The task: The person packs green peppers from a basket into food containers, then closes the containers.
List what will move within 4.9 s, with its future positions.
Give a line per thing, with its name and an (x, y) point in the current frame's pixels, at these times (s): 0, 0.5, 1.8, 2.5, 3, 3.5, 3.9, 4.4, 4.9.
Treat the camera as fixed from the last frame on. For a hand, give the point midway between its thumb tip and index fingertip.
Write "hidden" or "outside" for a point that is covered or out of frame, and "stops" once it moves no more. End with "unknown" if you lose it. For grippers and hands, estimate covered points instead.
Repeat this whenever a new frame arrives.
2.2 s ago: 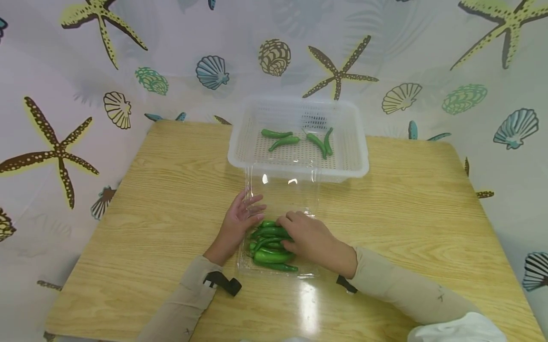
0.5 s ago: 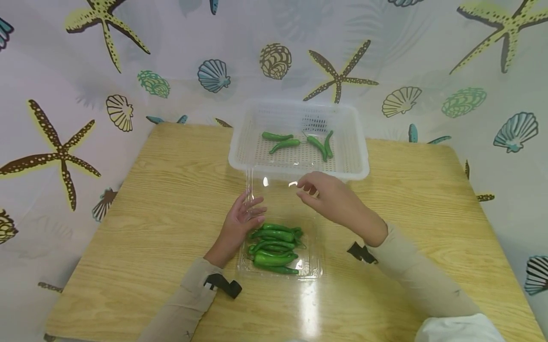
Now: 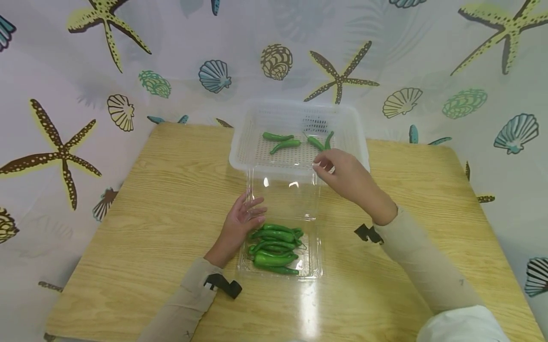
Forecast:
thick green pepper: (316, 143) (316, 143) (315, 142) (314, 141) (314, 143) (314, 148) (314, 151) (311, 158) (309, 159)
right hand: (314, 168) (323, 155) (315, 155) (311, 154) (316, 162) stops

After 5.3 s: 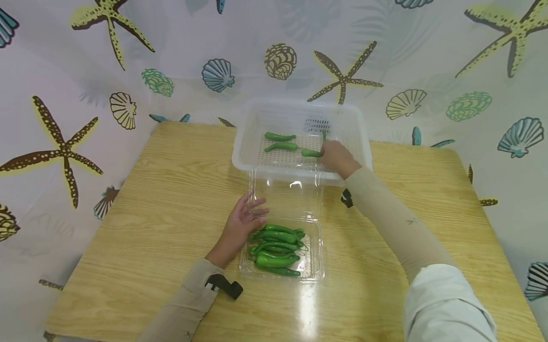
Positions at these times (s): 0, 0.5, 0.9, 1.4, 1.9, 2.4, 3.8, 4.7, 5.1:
thick green pepper: (313, 153) (313, 147) (314, 146) (320, 147) (322, 146) (311, 160) (284, 226) (280, 238) (280, 239)
right hand: (319, 160) (319, 154) (320, 152) (327, 151) (330, 153) (320, 168) (297, 229) (292, 240) (292, 240)

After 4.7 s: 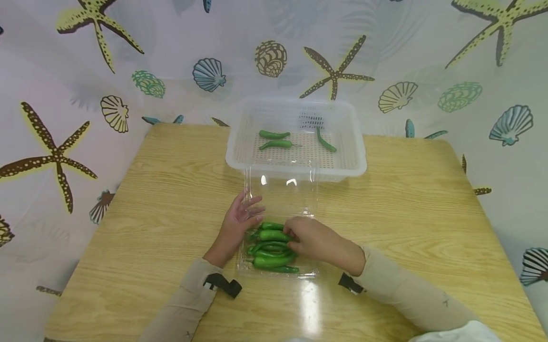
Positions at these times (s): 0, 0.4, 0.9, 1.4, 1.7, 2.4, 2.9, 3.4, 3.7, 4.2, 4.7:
slender curved green pepper: (324, 143) (324, 143) (324, 143) (324, 143) (324, 143) (324, 143) (324, 143) (324, 143) (324, 143) (324, 143) (315, 135)
right hand: (287, 237) (288, 236) (288, 237) (285, 231) (289, 222) (315, 169) (326, 153) (326, 153) (323, 154) stops

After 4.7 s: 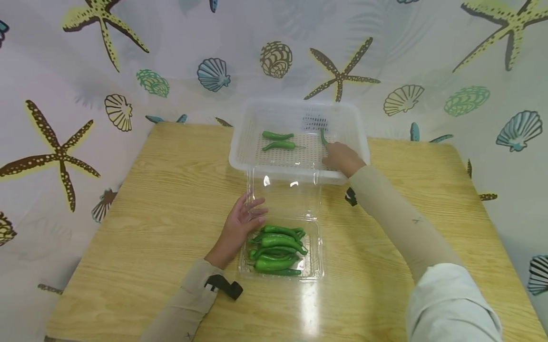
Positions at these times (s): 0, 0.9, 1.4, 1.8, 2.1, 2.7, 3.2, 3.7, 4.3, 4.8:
slender curved green pepper: (324, 140) (323, 147) (320, 148) (316, 153) (315, 151) (314, 148) (314, 144) (316, 139) (305, 158) (310, 156)
right hand: (324, 154) (326, 161) (326, 161) (326, 164) (323, 160) (322, 156) (323, 153) (326, 150) (320, 164) (324, 166)

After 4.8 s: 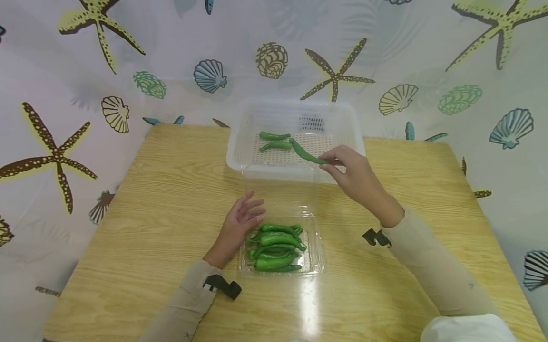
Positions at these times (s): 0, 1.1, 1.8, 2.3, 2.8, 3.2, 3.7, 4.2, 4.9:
slender curved green pepper: (306, 155) (283, 223) (279, 225) (279, 225) (278, 224) (277, 223) (282, 225) stops
right hand: (320, 165) (300, 220) (295, 222) (293, 223) (288, 221) (287, 220) (290, 204) (302, 162) (307, 135)

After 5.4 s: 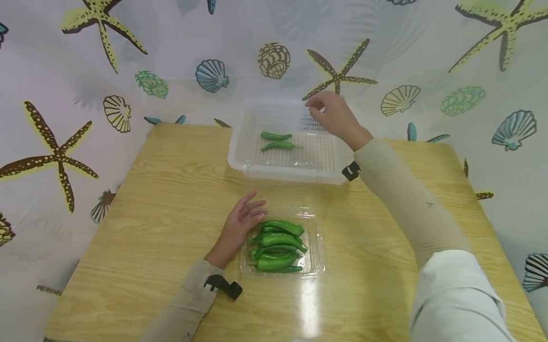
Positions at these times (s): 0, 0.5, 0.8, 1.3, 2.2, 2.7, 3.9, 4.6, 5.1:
green pepper with bent tip: (278, 144) (278, 144) (278, 144) (278, 144) (276, 150) (280, 148) (297, 126) (306, 127) (299, 141)
right hand: (309, 110) (304, 105) (297, 115) (287, 139) (287, 151) (290, 149) (308, 134) (315, 136) (310, 150)

